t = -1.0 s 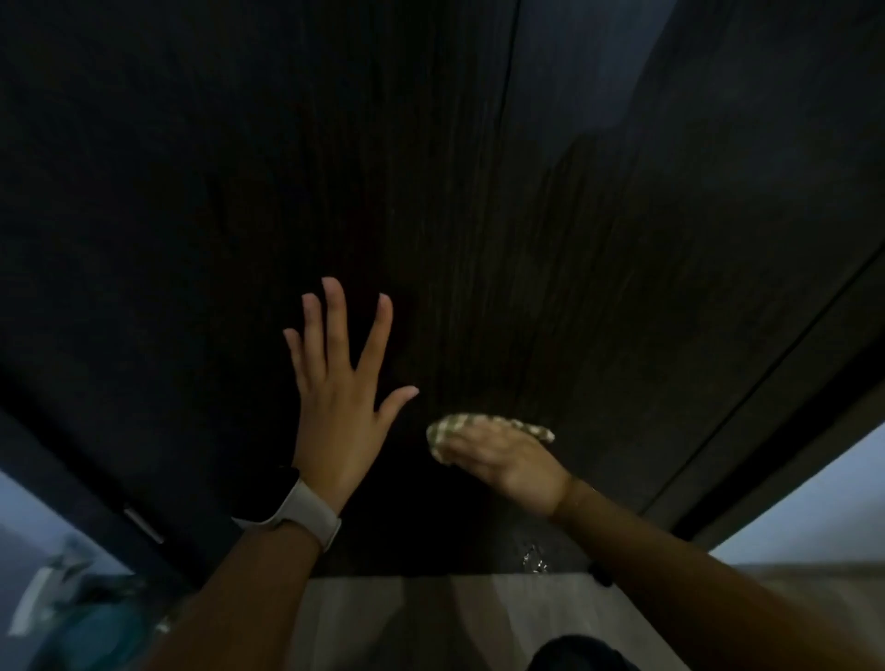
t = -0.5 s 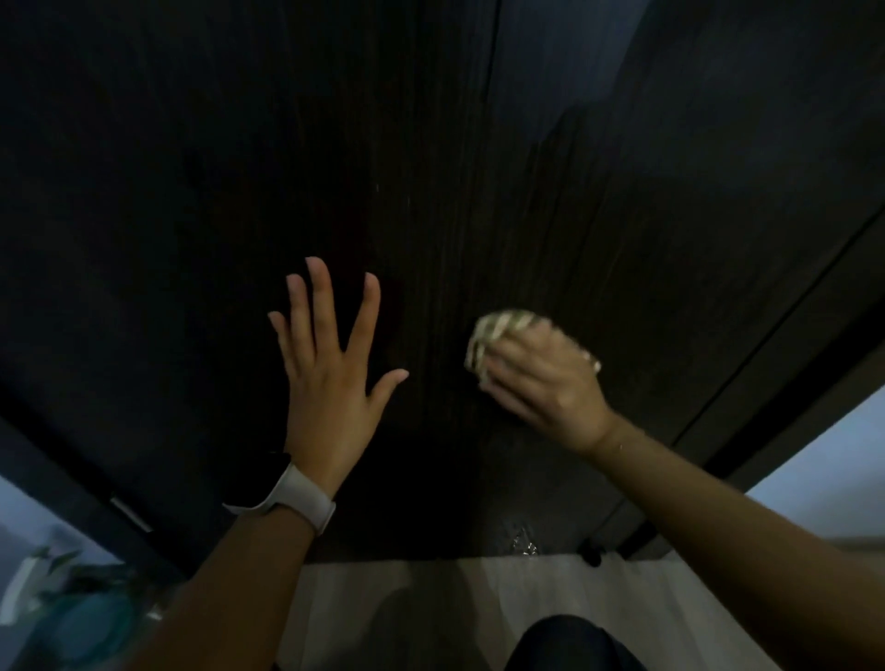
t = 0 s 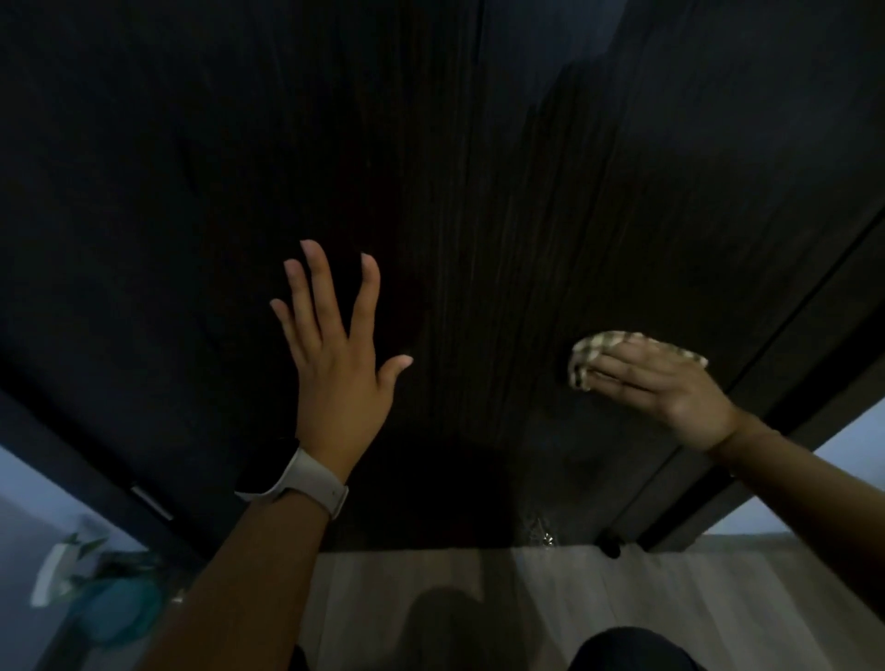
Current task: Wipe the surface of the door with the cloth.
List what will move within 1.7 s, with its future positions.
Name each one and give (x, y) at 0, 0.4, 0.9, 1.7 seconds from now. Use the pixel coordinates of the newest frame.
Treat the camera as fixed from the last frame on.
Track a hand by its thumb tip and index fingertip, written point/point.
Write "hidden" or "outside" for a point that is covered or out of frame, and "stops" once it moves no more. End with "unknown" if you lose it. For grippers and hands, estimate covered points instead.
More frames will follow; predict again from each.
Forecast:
checkered cloth: (619, 353) (576, 366) outside (549, 45)
left hand: (411, 352)/(361, 253) (410, 356)/(359, 251) (400, 233)/(297, 89) (380, 268)/(282, 115)
right hand: (614, 373)/(580, 356) (570, 387)/(533, 370) outside (570, 92)/(521, 86)

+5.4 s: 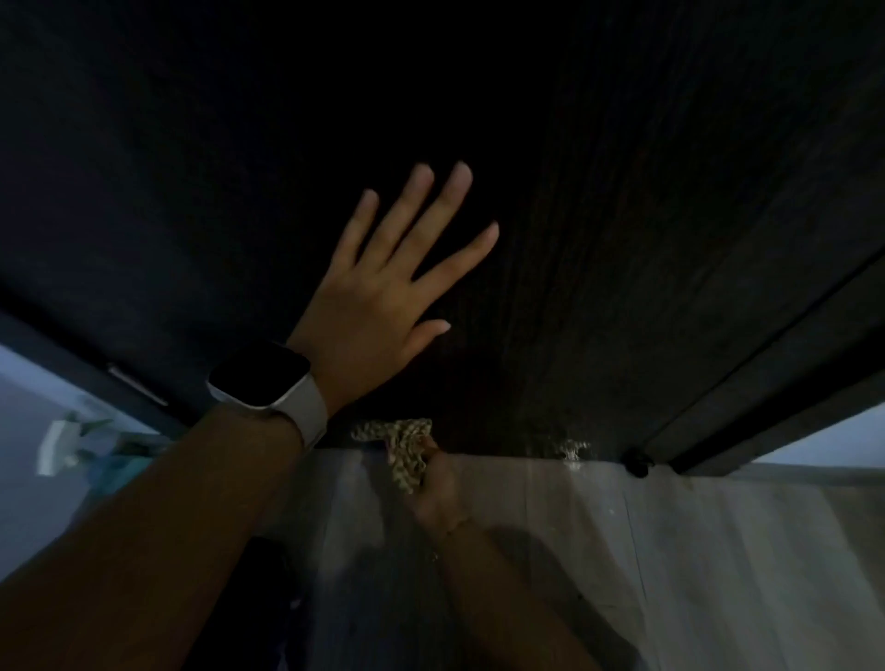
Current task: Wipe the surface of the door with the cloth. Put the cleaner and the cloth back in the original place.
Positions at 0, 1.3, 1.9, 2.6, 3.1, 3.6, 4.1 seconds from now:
checkered cloth: hidden (165, 476) outside hidden hidden hidden hidden
teal spray bottle: (105, 459) (96, 468) outside hidden hidden hidden hidden

